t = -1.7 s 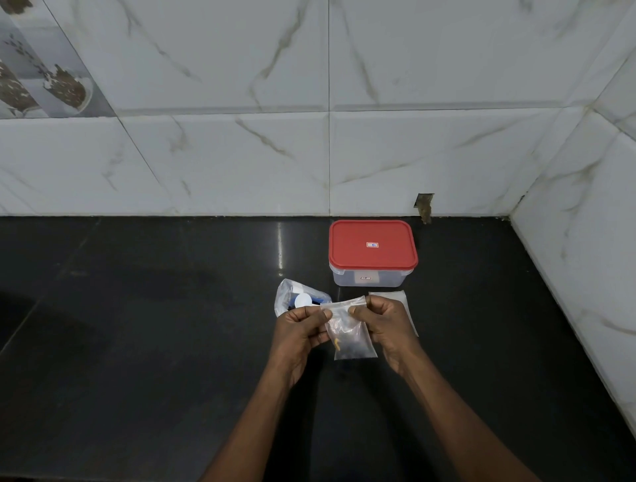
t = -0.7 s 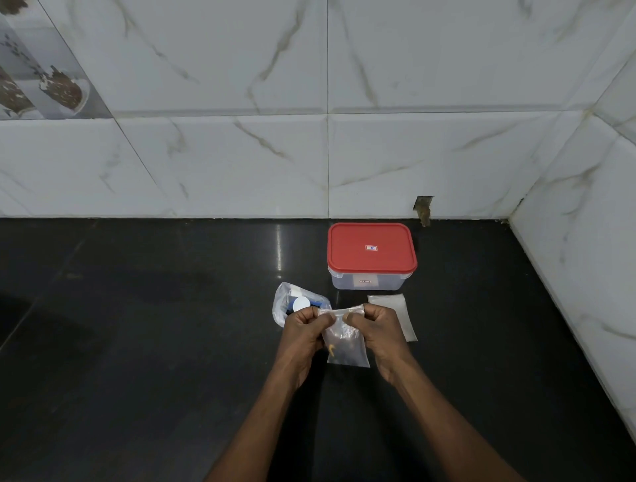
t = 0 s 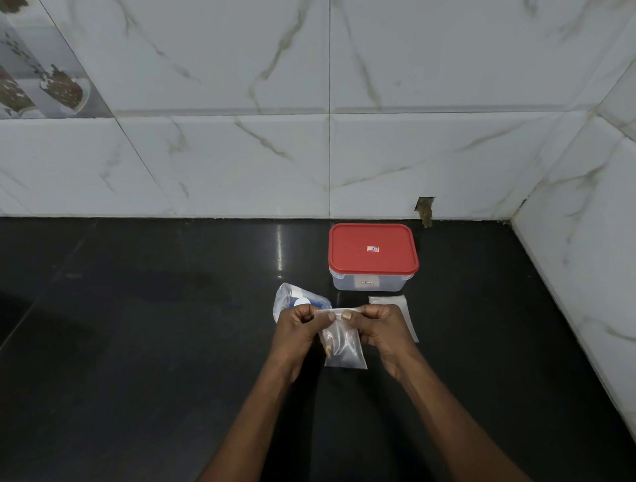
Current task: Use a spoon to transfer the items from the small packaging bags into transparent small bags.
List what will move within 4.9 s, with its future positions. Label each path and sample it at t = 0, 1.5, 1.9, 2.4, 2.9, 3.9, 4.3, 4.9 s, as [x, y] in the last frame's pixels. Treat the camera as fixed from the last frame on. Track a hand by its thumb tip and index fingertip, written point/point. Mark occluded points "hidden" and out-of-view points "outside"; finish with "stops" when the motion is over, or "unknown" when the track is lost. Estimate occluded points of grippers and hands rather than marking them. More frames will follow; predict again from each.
small transparent zip bag: [343, 340] [350, 321] [354, 309] [348, 311] stops
small transparent zip bag: [400, 311] [400, 311] [400, 311] [400, 311] [392, 316] [347, 333] [336, 345] [283, 341]
left hand: [331, 318]/[330, 323] [333, 301]/[331, 304] [281, 300]/[271, 308] [272, 313]/[279, 313] [279, 310]/[274, 305] [334, 315]/[333, 307] [332, 317]/[334, 319] [312, 343]/[291, 320]
right hand: [345, 317]/[341, 317] [361, 329]/[357, 325] [359, 317]/[358, 321] [364, 330]/[364, 322] [397, 328]/[414, 322] [347, 319]/[343, 315] [354, 310]/[351, 321] [321, 307]/[320, 307]

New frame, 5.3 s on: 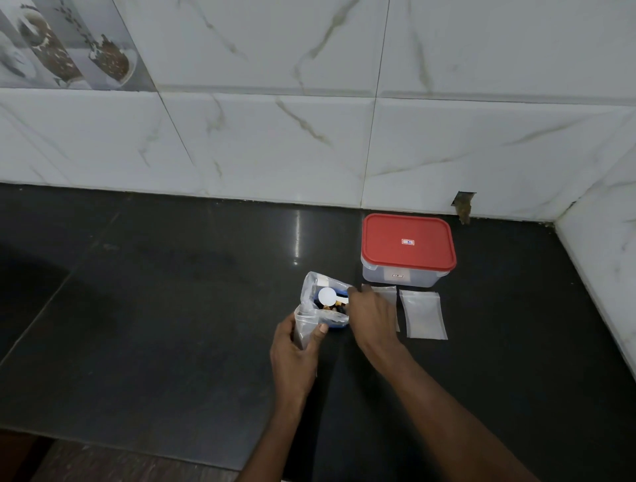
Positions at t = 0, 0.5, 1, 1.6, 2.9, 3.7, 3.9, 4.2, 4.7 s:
small transparent zip bag: [307, 330] [317, 334] [322, 333] [320, 313] [321, 331] stops
white plastic measuring spoon: [335, 298] [331, 291] [327, 298] [332, 285] [327, 300] [329, 303] [325, 309] [337, 293] [326, 302]
left hand: [324, 326]/[304, 311] [328, 326]/[311, 307] [330, 327]/[316, 306] [337, 312]/[315, 294] [330, 330]/[317, 315] [337, 326]/[310, 311] [337, 326]/[311, 310] [335, 328]/[313, 314] [332, 331]/[317, 314]
right hand: [351, 303]/[351, 288] [346, 324]/[345, 301] [341, 299]/[341, 298] [347, 299]/[347, 296] [342, 302]/[339, 305] [345, 323]/[346, 317] [347, 342]/[342, 324] [351, 321]/[351, 308] [337, 301]/[338, 294]

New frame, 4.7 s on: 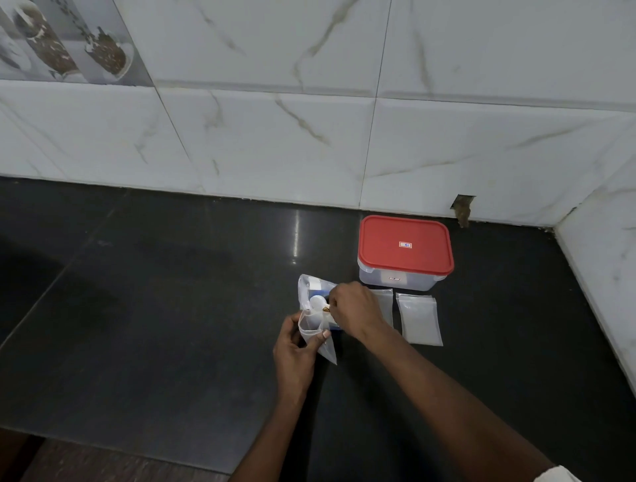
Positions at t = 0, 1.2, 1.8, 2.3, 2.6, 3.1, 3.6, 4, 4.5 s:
small transparent zip bag: [317, 334] [320, 319] [332, 313] [383, 319] [396, 331] [396, 344] stops
white plastic measuring spoon: [321, 304] [323, 299] [333, 302] [342, 305] stops
left hand: [327, 334]/[312, 316] [332, 319]/[308, 301] [346, 313]/[327, 297] [366, 315]/[365, 311] [388, 321]/[375, 317] [374, 321]/[375, 325] [374, 328]/[378, 331] [375, 321]/[375, 325] [380, 322]/[385, 326]
right hand: [332, 303]/[334, 296] [348, 331]/[343, 315] [340, 302]/[342, 292] [395, 308]/[392, 296] [395, 309]/[390, 304] [380, 319]/[379, 316] [376, 322]/[377, 321] [386, 319]/[385, 321] [385, 320]/[388, 327]

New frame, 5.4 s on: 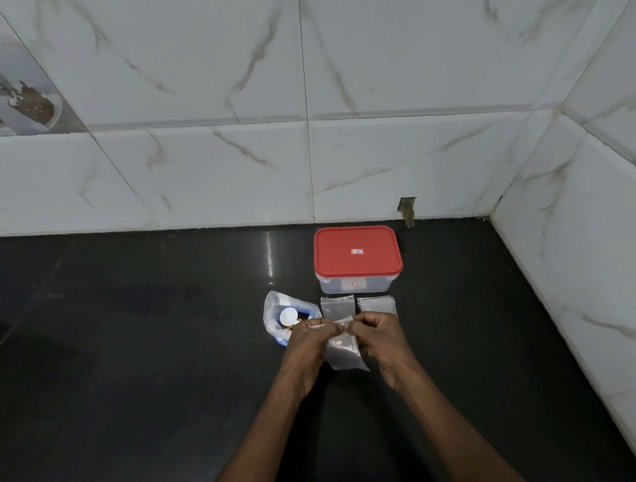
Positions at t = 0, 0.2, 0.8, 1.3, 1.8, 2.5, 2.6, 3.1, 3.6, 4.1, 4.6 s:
small transparent zip bag: [344, 347] [341, 352] [343, 358] [343, 335] [333, 306] [319, 308] stops
small transparent zip bag: [379, 305] [379, 305] [379, 305] [379, 305] [379, 305] [366, 310] [358, 310] [323, 367] [313, 418] [211, 408] [185, 325]
left hand: [343, 332]/[344, 331] [343, 334]/[342, 339] [343, 335]/[339, 340] [329, 315]/[327, 324] [292, 318]/[297, 315] [314, 325]/[316, 320] [331, 321]/[333, 324] [338, 324]/[339, 316] [334, 329]/[342, 316] [344, 352]/[318, 309] [290, 329]/[274, 315]
right hand: [345, 325]/[343, 330] [343, 327]/[342, 331] [354, 328]/[352, 336] [355, 336]/[350, 337] [352, 313]/[352, 321] [389, 314]/[393, 307] [383, 315]/[388, 312] [357, 334]/[362, 324] [360, 327]/[348, 319] [337, 318]/[325, 319] [303, 315]/[303, 316]

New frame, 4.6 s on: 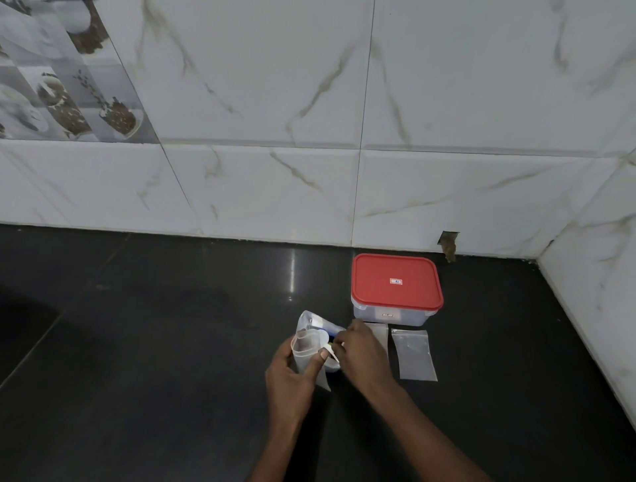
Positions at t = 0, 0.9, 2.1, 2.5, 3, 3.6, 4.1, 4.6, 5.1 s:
small transparent zip bag: [311, 353] [297, 370] [316, 350] [318, 351] [305, 374] [322, 374] [320, 357] [320, 355] [320, 378]
white plastic measuring spoon: [329, 350] [332, 336] [331, 316] [325, 327] [326, 335] [330, 339] [335, 319] [328, 328] [327, 334]
left hand: [325, 352]/[311, 336] [309, 362]/[300, 355] [333, 347]/[316, 338] [336, 344]/[318, 334] [315, 366]/[305, 360] [328, 366]/[328, 359] [335, 352]/[322, 347] [339, 350]/[326, 344] [333, 370]/[327, 364]
right hand: [337, 340]/[336, 341] [340, 347]/[340, 335] [349, 321]/[345, 322] [347, 349]/[345, 337] [340, 363]/[341, 352] [342, 335]/[339, 340] [353, 324]/[350, 327] [351, 348]/[347, 343] [342, 366]/[340, 350]

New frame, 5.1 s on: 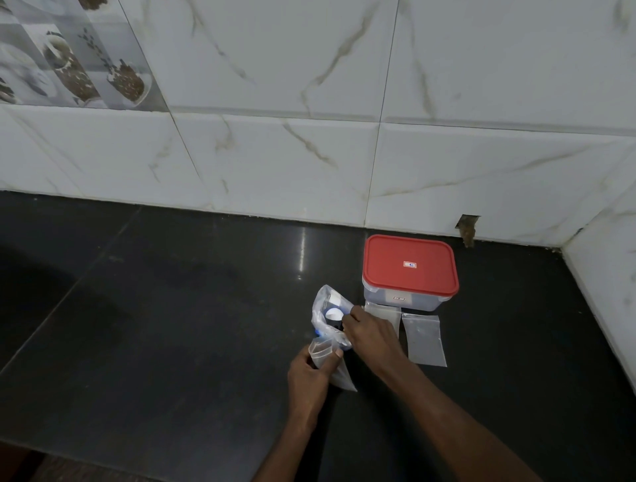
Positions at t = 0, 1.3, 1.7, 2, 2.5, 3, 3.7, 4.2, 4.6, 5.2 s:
small transparent zip bag: [328, 360] [331, 357] [334, 355] [334, 359] [338, 347] [343, 344] [341, 344] [333, 351] [344, 345] [373, 345]
white plastic measuring spoon: [336, 315] [340, 319] [349, 317] [350, 307] [345, 331] [358, 318] [351, 318] [343, 323] stops
left hand: [340, 351]/[334, 344] [343, 347]/[340, 339] [347, 347]/[343, 340] [348, 354]/[336, 347] [352, 343]/[343, 332] [361, 340]/[347, 333] [361, 338]/[346, 333] [353, 348]/[340, 336] [359, 343]/[353, 331] [371, 352]/[376, 327]
right hand: [350, 348]/[348, 331] [351, 324]/[348, 313] [363, 310]/[361, 315] [368, 304]/[365, 309] [365, 356]/[361, 342] [377, 329]/[374, 327] [373, 331]/[369, 326] [355, 317]/[357, 318] [352, 342]/[356, 328] [387, 338]/[386, 336]

